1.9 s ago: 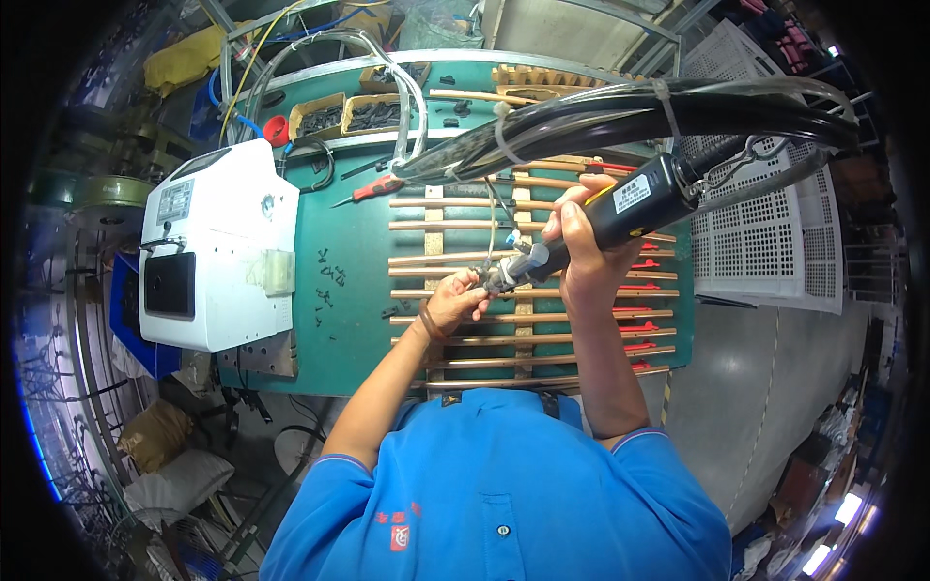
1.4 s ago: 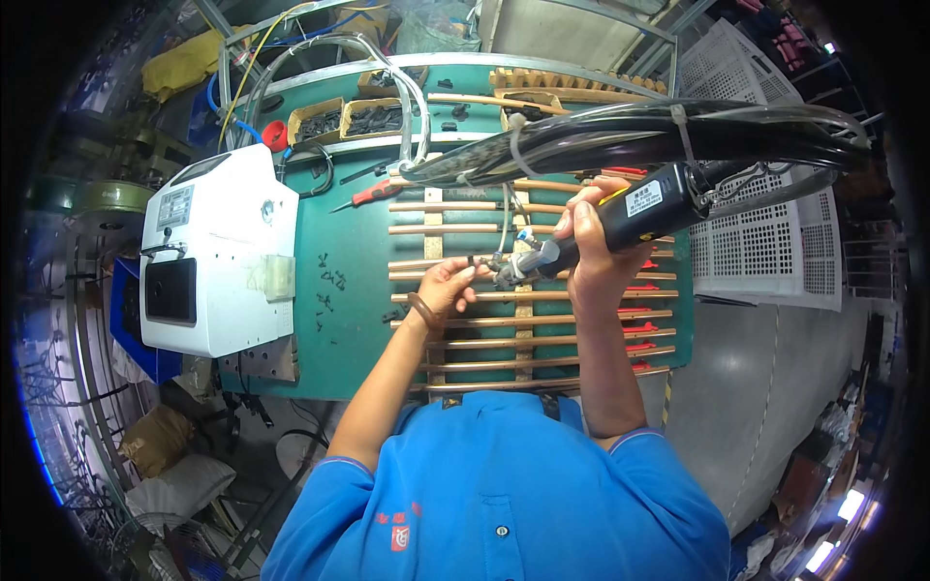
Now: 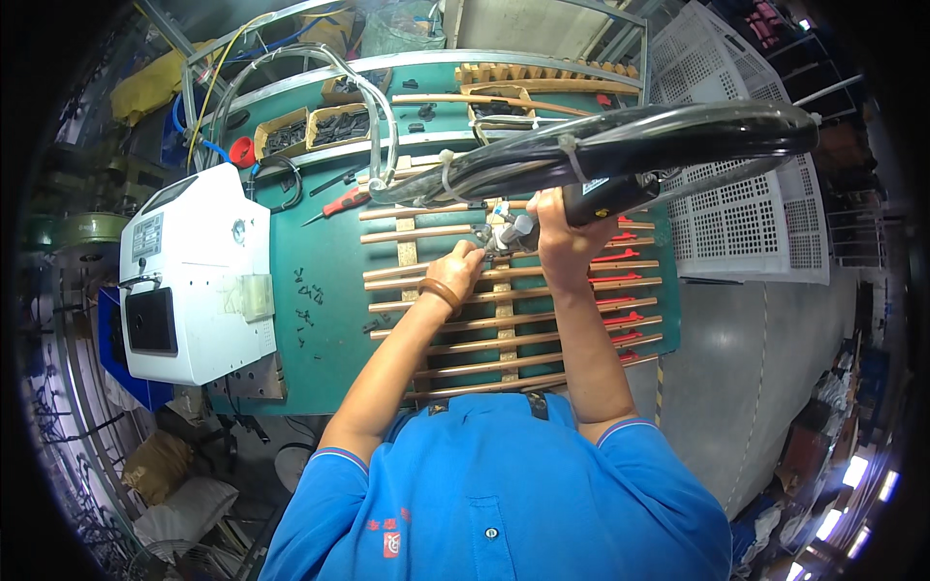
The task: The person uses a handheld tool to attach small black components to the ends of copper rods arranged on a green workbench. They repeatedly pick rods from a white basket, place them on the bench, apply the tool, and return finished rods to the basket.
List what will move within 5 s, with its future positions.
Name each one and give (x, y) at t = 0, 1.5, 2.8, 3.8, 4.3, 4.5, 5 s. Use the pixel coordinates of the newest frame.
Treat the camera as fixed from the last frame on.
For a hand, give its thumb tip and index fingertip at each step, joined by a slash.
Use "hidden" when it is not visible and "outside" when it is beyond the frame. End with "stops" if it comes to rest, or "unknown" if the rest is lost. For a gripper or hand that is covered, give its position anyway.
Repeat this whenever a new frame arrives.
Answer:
black electric screwdriver: (584, 205) (551, 216) (601, 221) (608, 241) (606, 246) (607, 253) (624, 247)
small black plastic clip: hidden hidden hidden (484, 297) (486, 302) (481, 303) (463, 309)
left hand: (482, 264)/(480, 257) (480, 266)/(474, 256) (317, 317)/(310, 317) (479, 295)/(486, 299) (482, 300)/(487, 308) (478, 300)/(484, 309) (467, 314)/(468, 287)
right hand: (534, 192)/(559, 167) (512, 201)/(530, 188) (563, 205)/(578, 173) (561, 230)/(586, 198) (558, 236)/(581, 204) (552, 244)/(572, 209) (576, 234)/(607, 203)

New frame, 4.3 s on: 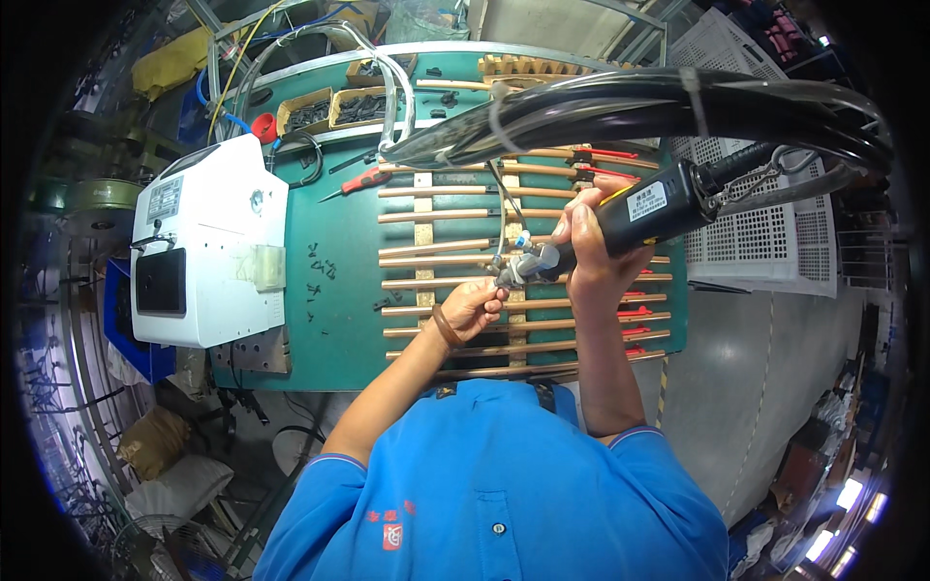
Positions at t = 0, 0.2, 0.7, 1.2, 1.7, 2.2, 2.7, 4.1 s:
black electric screwdriver: (622, 222) (622, 229) (639, 226) (645, 227) (611, 226) (606, 223) (578, 239) (659, 173)
small black plastic clip: (498, 285) (493, 286) (474, 291) (498, 267) (497, 257) (498, 255) hidden (495, 254)
left hand: (494, 283)/(499, 291) (490, 283)/(496, 293) (479, 296)/(481, 270) (489, 276)/(489, 263) (499, 267)/(489, 256) (501, 266)/(488, 256) (501, 265)/(490, 253) (468, 259)/(470, 253)
right hand: (576, 211)/(599, 181) (570, 217)/(590, 185) (593, 211)/(624, 183) (599, 212)/(624, 183) (567, 200)/(599, 178) (555, 202)/(586, 179) (544, 214)/(564, 207) (620, 158)/(644, 121)

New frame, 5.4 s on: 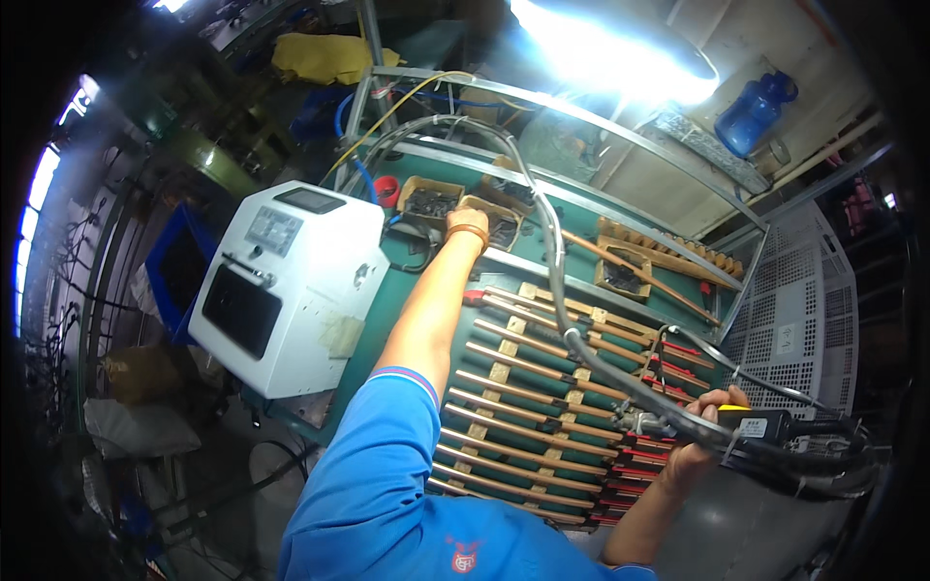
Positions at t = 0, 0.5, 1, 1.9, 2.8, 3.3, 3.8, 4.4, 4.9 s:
black electric screwdriver: (731, 426) (724, 423) (687, 451) (678, 463) (670, 474) (680, 477) (673, 472) (673, 473) (681, 476)
small black plastic clip: hidden (475, 199) (434, 409) (359, 386) (498, 437) hidden hidden hidden (530, 452)
left hand: (484, 229)/(477, 219) (472, 203)/(476, 194) (424, 402)/(432, 406) (364, 388)/(359, 383) (494, 437)/(501, 426) (534, 436)/(533, 440) (534, 444)/(538, 444) (535, 455)/(540, 456) (523, 443)/(529, 440)
right hand: (710, 410)/(733, 385) (703, 408)/(727, 386) (679, 431)/(703, 406) (664, 445)/(692, 417) (642, 458)/(672, 432) (649, 460)/(681, 438) (640, 455)/(672, 432) (641, 460)/(672, 437) (654, 461)/(685, 442)

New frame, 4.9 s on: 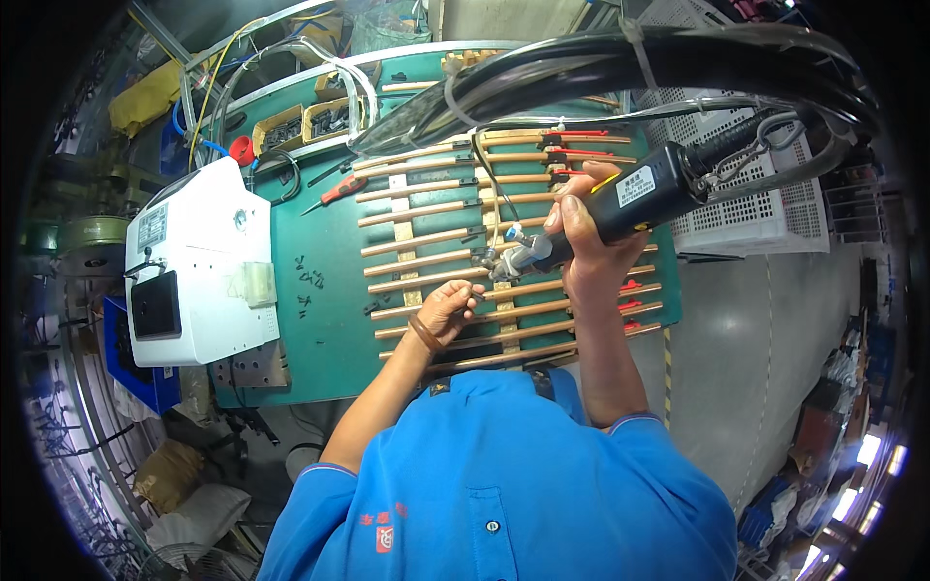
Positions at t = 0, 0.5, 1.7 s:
small black plastic clip: (477, 296) (477, 282) (473, 265)
left hand: (464, 290)/(470, 285) (468, 283)/(471, 275) (468, 280)/(464, 261)

